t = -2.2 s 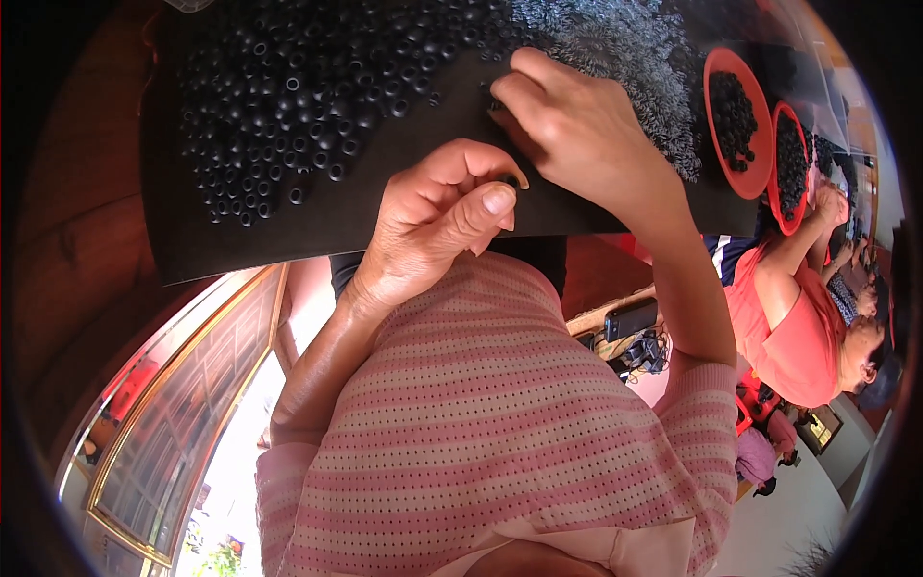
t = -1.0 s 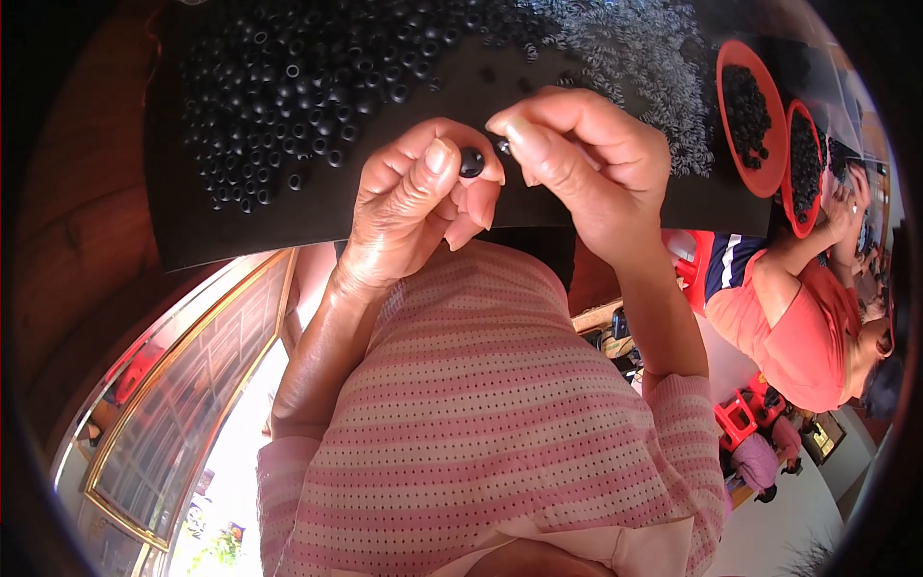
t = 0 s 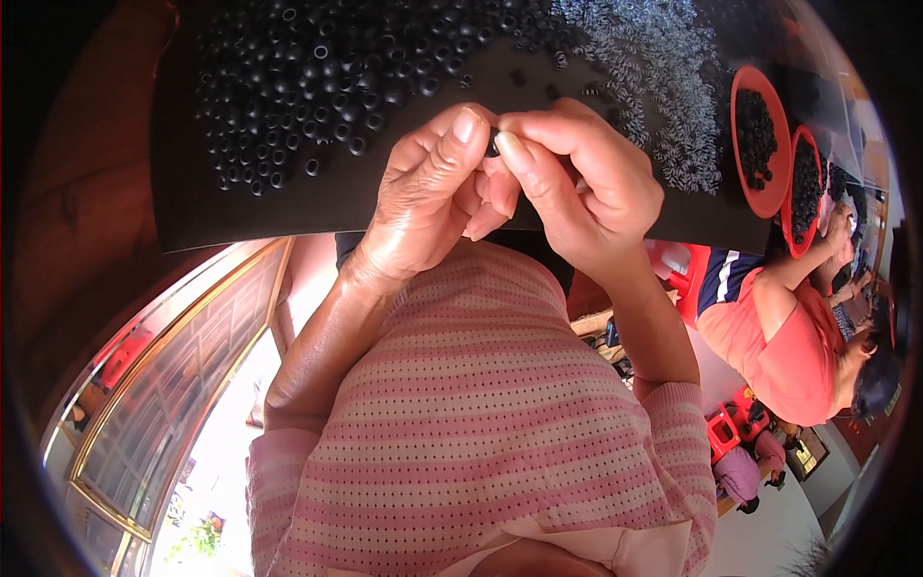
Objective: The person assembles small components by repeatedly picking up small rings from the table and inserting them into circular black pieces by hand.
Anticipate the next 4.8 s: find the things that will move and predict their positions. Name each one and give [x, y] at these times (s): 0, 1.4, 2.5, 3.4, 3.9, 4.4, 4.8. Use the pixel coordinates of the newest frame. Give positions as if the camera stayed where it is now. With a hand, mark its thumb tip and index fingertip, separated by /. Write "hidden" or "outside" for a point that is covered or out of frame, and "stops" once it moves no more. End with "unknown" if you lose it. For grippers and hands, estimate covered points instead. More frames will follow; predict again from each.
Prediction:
black round plastic shell: [490, 143] [533, 183] [521, 176] [530, 180] [533, 178] [533, 171] [534, 170]
small black plastic plunger: hidden [531, 74] [547, 167] [551, 182] [552, 187] [552, 179] [549, 178]
left hand: [453, 105]/[509, 150] [517, 161]/[536, 187] [501, 145]/[526, 172] [513, 148]/[534, 182] [514, 150]/[540, 183] [515, 143]/[539, 178] [516, 141]/[540, 179]
right hand: [508, 140]/[512, 131] [549, 90]/[546, 69] [565, 180]/[559, 160] [553, 186]/[559, 170] [544, 198]/[563, 173] [543, 186]/[567, 163] [540, 186]/[564, 164]

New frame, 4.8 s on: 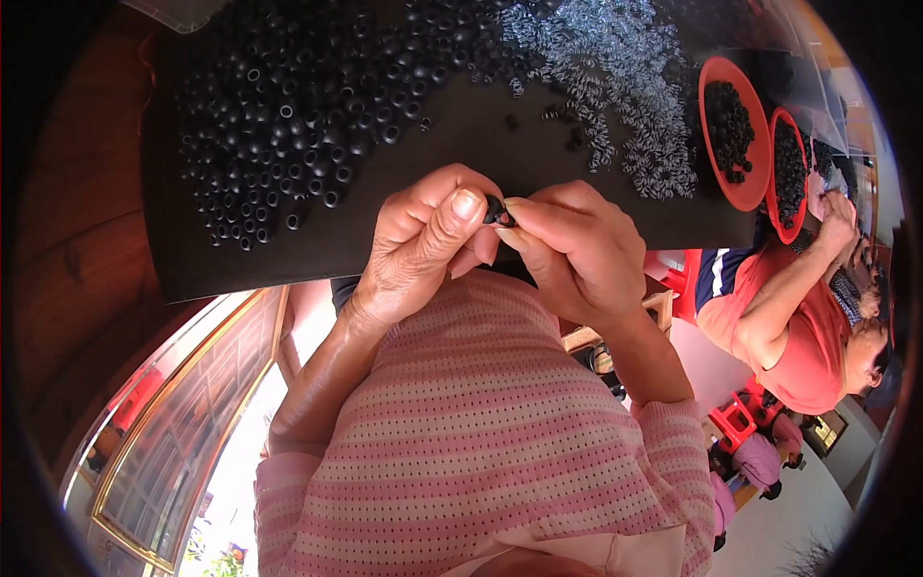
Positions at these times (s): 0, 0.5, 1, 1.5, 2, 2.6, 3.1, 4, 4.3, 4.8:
black round plastic shell: [492, 209] [490, 215] [501, 237] hidden hidden hidden hidden hidden hidden hidden
black round plastic shell: hidden hidden hidden hidden hidden hidden [438, 106] [476, 162] [493, 189] [509, 210]
left hand: [468, 186]/[502, 215] [467, 192]/[495, 215] [478, 213]/[478, 253] [463, 216]/[481, 267] [510, 227]/[497, 267] [518, 238]/[502, 264] [514, 237]/[503, 266] [470, 180]/[514, 197] [477, 196]/[508, 180] [501, 218]/[510, 200]
right hand: [500, 224]/[516, 203] [495, 228]/[501, 193] [484, 250]/[507, 235] [692, 149]/[703, 136] [633, 117]/[637, 92] [477, 83]/[469, 66] [463, 114]/[454, 90] [509, 212]/[501, 186] [536, 208]/[532, 165] [634, 164]/[639, 142]

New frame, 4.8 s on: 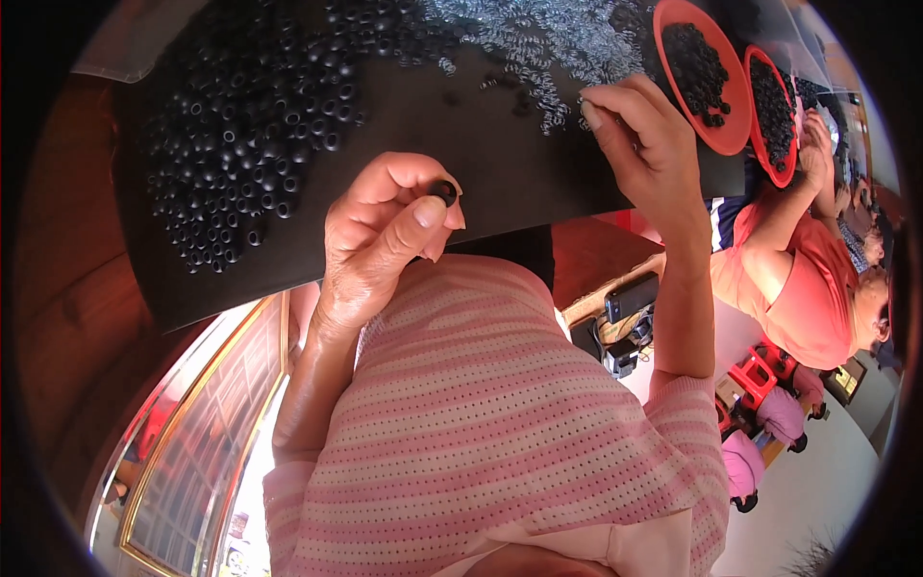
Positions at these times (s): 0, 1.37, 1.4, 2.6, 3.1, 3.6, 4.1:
black round plastic shell: [443, 192] [387, 188] [385, 188] hidden hidden hidden [400, 203]
left hand: [432, 201]/[446, 181] [379, 189]/[401, 163] [375, 190]/[397, 161] [366, 189]/[398, 183] [320, 201]/[366, 200] [291, 199]/[352, 179] [384, 192]/[414, 204]
right hand: [584, 120]/[585, 96] [430, 157]/[434, 149] [428, 160]/[427, 149] [396, 182]/[402, 163] [391, 231]/[363, 204] [357, 240]/[341, 219] [448, 54]/[441, 31]

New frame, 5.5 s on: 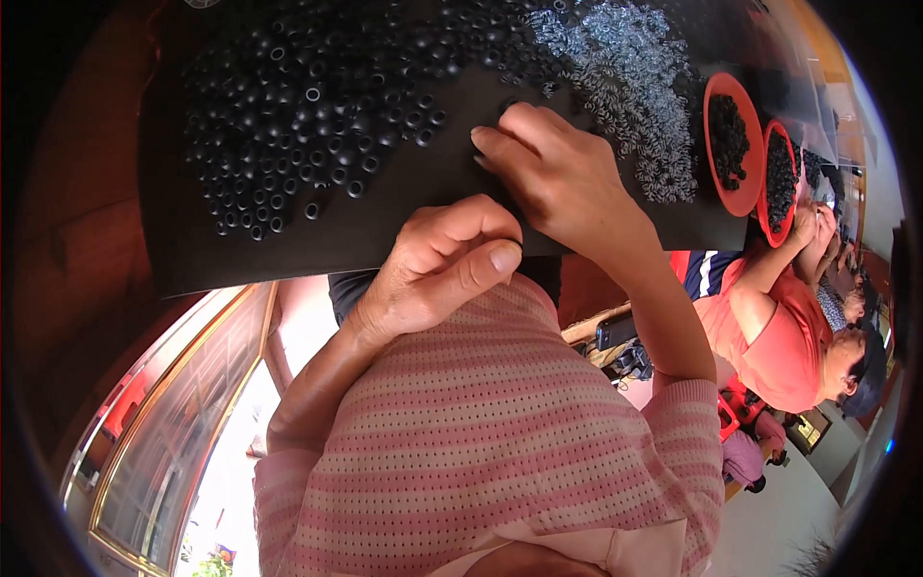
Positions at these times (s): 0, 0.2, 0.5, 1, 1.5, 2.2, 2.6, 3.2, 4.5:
black round plastic shell: hidden [501, 233] [493, 220] [506, 204] [499, 209] [506, 217] [506, 215] [508, 214] [519, 216]
small black plastic plunger: [480, 154] [484, 151] [506, 161] [549, 185] [517, 208] [526, 215] [516, 216] [520, 216] [530, 221]
left hand: [513, 248]/[509, 257] [488, 217]/[502, 240] [475, 198]/[500, 219] [485, 176]/[515, 201] [479, 184]/[513, 205] [487, 186]/[517, 217] [488, 181]/[517, 216] [489, 181]/[518, 211] [503, 189]/[522, 222]
right hand: [507, 173]/[498, 144] [508, 160]/[502, 144] [532, 168]/[539, 157] [565, 178]/[546, 171] [532, 214]/[526, 189] [539, 223]/[538, 205] [533, 220]/[523, 206] [531, 220]/[529, 204] [526, 224]/[542, 209]

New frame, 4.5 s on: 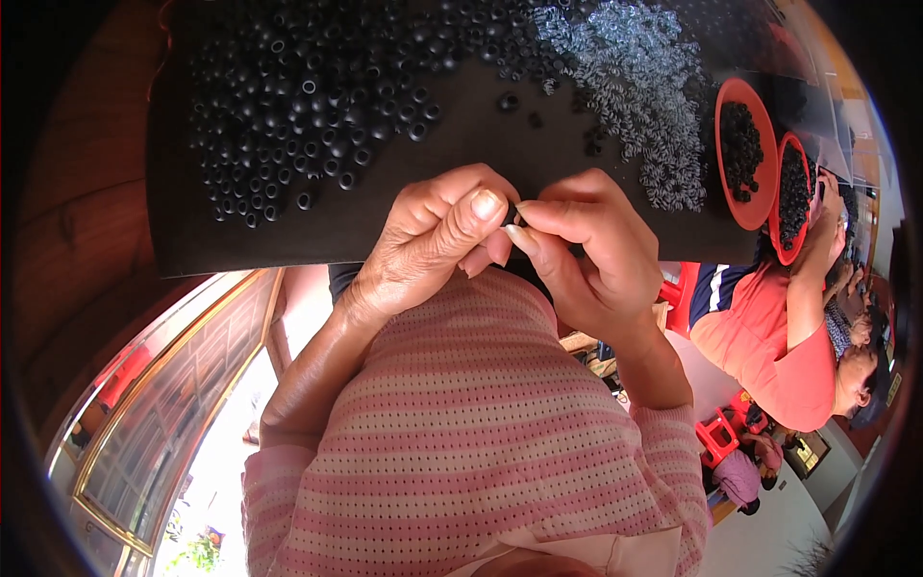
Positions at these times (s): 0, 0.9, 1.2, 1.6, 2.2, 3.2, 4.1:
black round plastic shell: [509, 213] [510, 227] [504, 231] [510, 231] [514, 239] [523, 232] [532, 246]
small black plastic plunger: [519, 219] [522, 234] [519, 237] [522, 241] [519, 252] hidden hidden
left hand: [491, 183]/[515, 222] [502, 217]/[512, 239] [494, 214]/[509, 243] [496, 221]/[512, 240] [507, 237]/[513, 242] [509, 200]/[505, 240] [529, 208]/[500, 263]
right hand: [516, 223]/[532, 207] [520, 243]/[537, 239] [518, 246]/[532, 231] [519, 249]/[528, 228] [498, 266]/[515, 212] [504, 248]/[541, 228] [519, 280]/[525, 215]

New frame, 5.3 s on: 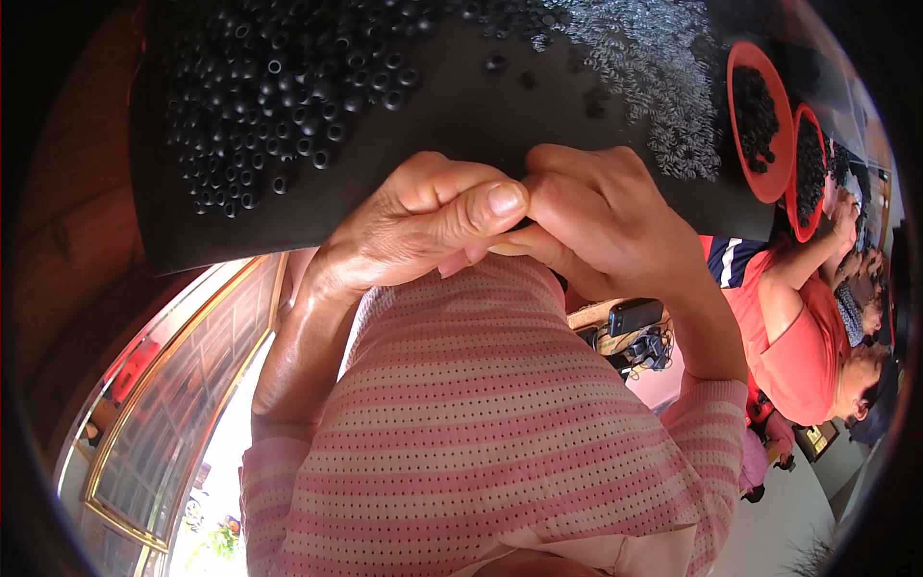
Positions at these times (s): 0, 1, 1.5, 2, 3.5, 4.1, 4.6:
black round plastic shell: [495, 63] [495, 63] [495, 63] [489, 69] [503, 190] stops
left hand: [526, 191]/[480, 257] [526, 198]/[484, 258] [533, 212]/[494, 260] [532, 211]/[496, 256] [488, 164]/[500, 206] [488, 170]/[503, 204] [494, 171]/[505, 203]
right hand: [501, 242]/[549, 214] [718, 95]/[722, 79] [555, 48]/[552, 18] [511, 79]/[507, 57] [645, 97]/[642, 74] [641, 60]/[631, 36] [618, 28]/[627, 28]

